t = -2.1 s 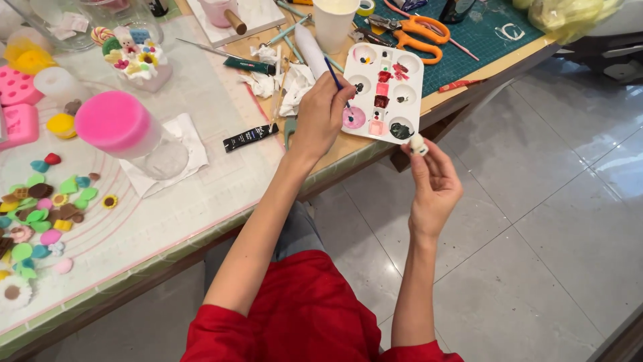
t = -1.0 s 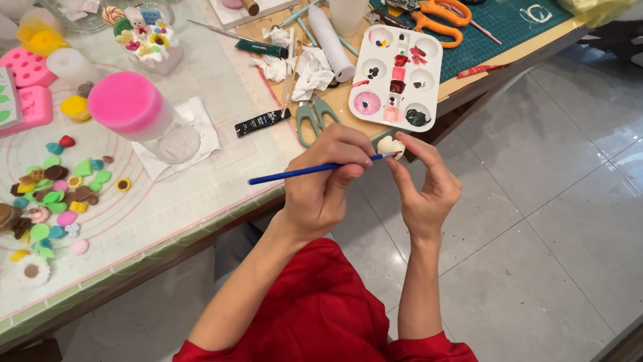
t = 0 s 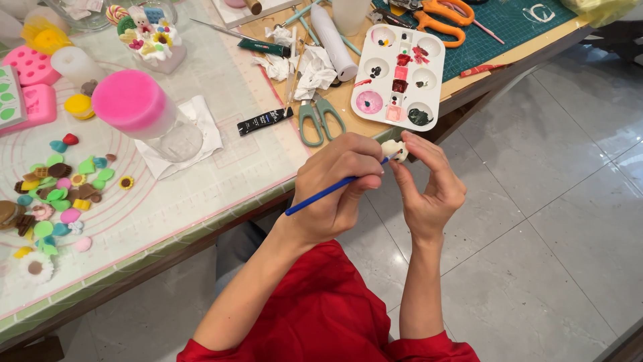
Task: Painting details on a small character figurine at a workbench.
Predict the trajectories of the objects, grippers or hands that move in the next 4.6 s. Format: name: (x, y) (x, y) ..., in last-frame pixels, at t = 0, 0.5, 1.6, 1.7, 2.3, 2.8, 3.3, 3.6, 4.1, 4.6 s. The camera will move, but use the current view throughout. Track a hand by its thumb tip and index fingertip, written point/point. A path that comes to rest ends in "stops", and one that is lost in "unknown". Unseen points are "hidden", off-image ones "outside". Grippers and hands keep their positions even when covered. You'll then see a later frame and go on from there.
blue paintbrush: (342, 183) (339, 182) (335, 240) (343, 232) (350, 220) (349, 217) (342, 209) stops
small white character figurine: (395, 151) (394, 152) (403, 162) (400, 160) (397, 161) stops
left hand: (386, 177)/(374, 170) (386, 177)/(374, 169) (384, 240)/(379, 209) (392, 230)/(379, 204) (398, 214)/(382, 195) (396, 210)/(381, 194) (388, 202)/(377, 190) stops
right hand: (390, 160)/(408, 143) (391, 161)/(408, 144) (401, 164)/(419, 159) (400, 164)/(419, 157) (398, 165)/(416, 159) (398, 165)/(415, 158) stops

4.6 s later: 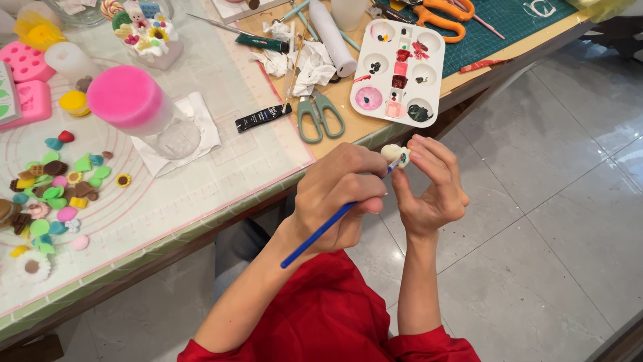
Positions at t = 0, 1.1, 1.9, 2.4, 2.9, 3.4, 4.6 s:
blue paintbrush: (343, 211) (348, 212) (345, 214) (340, 212) (335, 201) (324, 184) (323, 174)
left hand: (389, 200)/(377, 186) (394, 200)/(380, 186) (392, 206)/(378, 189) (388, 208)/(377, 189) (379, 197)/(371, 183) (368, 182)/(364, 176) (362, 172)/(363, 170)

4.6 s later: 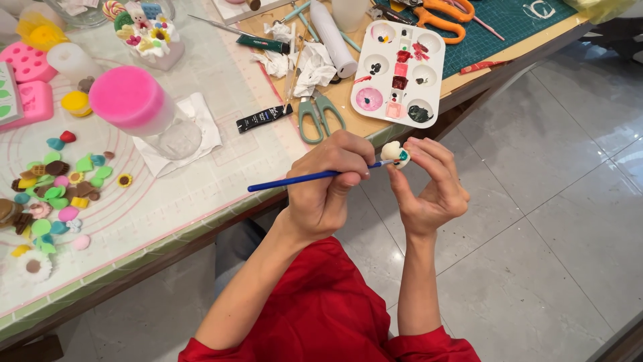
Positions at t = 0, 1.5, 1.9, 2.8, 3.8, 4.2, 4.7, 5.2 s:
blue paintbrush: (323, 174) (328, 190) (325, 188) (317, 183) (357, 58) (352, 65) (352, 67) (290, 112)
small white character figurine: (395, 154) (395, 152) (394, 152) (393, 153) (428, 131) (403, 131) (394, 132) (397, 142)
left hand: (363, 172)/(364, 170) (368, 183)/(366, 177) (365, 182)/(364, 177) (357, 179)/(359, 175) (367, 65)/(367, 68) (361, 69)/(359, 69) (361, 70)/(359, 71) (312, 110)/(319, 111)
right hand: (390, 162)/(411, 151) (388, 164)/(407, 148) (389, 164)/(406, 148) (389, 164)/(405, 148) (426, 141)/(437, 128) (402, 143)/(413, 127) (393, 144)/(404, 129) (396, 153)/(409, 134)

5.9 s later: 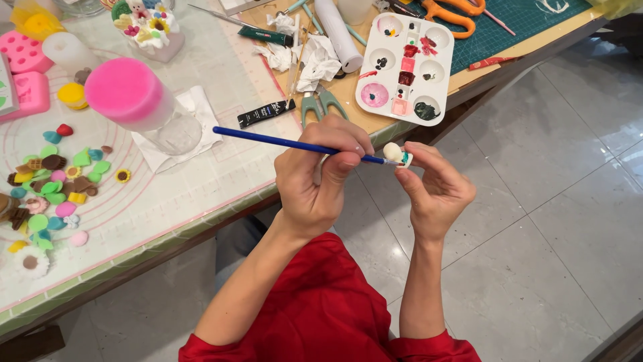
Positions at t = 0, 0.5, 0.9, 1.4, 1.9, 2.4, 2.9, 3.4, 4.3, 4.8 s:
blue paintbrush: (309, 147) (310, 153) (311, 156) (308, 152) (253, 130) (157, 205) (152, 215) (162, 218) (180, 219) (187, 225)
small white character figurine: (397, 155) (397, 155) (397, 155) (396, 155) (367, 150) (289, 161) (288, 163) (296, 163) (301, 164) (303, 164)
left hand: (356, 156)/(355, 147) (357, 160)/(356, 150) (357, 161)/(357, 153) (350, 159)/(351, 152) (242, 128)/(244, 120) (206, 185)/(182, 192) (218, 188)/(184, 198) (229, 188)/(199, 199) (245, 189)/(212, 200) (252, 193)/(221, 205)
right hand: (397, 166)/(411, 147) (397, 168)/(412, 148) (397, 169)/(411, 149) (395, 167)/(409, 148) (368, 164)/(379, 144) (294, 175)/(299, 153) (293, 177)/(298, 153) (300, 177)/(305, 153) (303, 179)/(310, 154) (304, 179)/(312, 154)

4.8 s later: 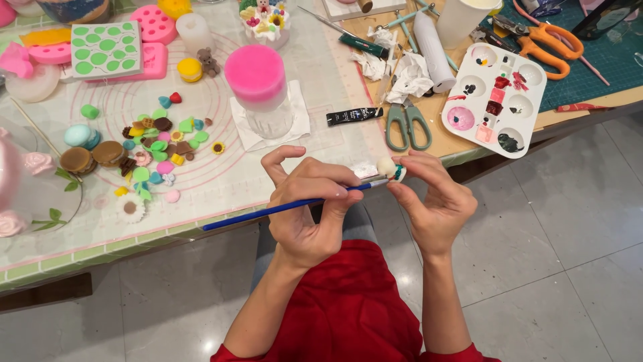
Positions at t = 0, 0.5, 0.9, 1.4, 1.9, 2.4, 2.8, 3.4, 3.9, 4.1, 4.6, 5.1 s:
blue paintbrush: (299, 203) (304, 212) (305, 213) (312, 212) (310, 219) (316, 218) (311, 217) (313, 217) (313, 214) (312, 213) (288, 178) (297, 182)
left hand: (360, 185)/(338, 191) (364, 187)/(344, 194) (366, 186)/(347, 194) (370, 188)/(351, 195) (370, 192)/(349, 200) (372, 194)/(352, 201) (368, 190)/(348, 199) (368, 193)/(350, 200) (368, 192)/(349, 201) (367, 190)/(348, 201) (334, 174)/(311, 176) (354, 174)/(328, 176)
right hand: (387, 183)/(403, 161) (385, 184)/(403, 163) (384, 182)/(403, 163) (385, 183)/(404, 165) (387, 183)/(407, 165) (390, 181)/(410, 166) (390, 182)/(411, 166) stops

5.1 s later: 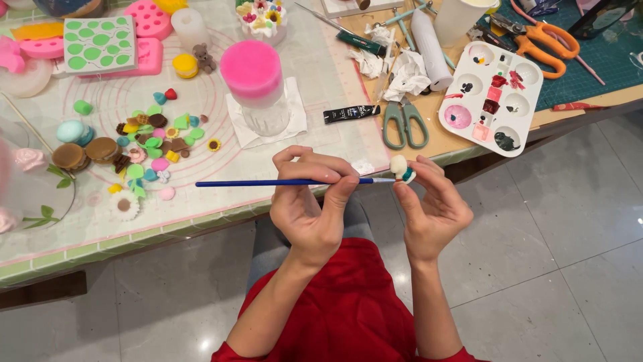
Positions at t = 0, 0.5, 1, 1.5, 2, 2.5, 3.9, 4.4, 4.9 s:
blue paintbrush: (298, 182) (299, 180) (297, 179) (306, 125) (447, 92) (449, 93) (414, 177) (414, 173) (410, 172)
small white character figurine: (402, 169) (404, 169) (406, 170) (456, 163) (528, 163) (517, 160) (500, 176) stops
left hand: (355, 175)/(330, 176) (353, 173)/(329, 177) (348, 171)/(327, 175) (349, 117)/(331, 117) (462, 103)/(455, 102) (462, 102)/(454, 102) (474, 182)/(444, 170) (472, 179)/(444, 166) (466, 177)/(439, 165)
right hand: (398, 182)/(415, 165) (399, 183)/(417, 166) (401, 183)/(418, 167) (468, 177)/(449, 165) (539, 178)/(521, 164) (529, 175)/(509, 163) (508, 194)/(497, 171) stops

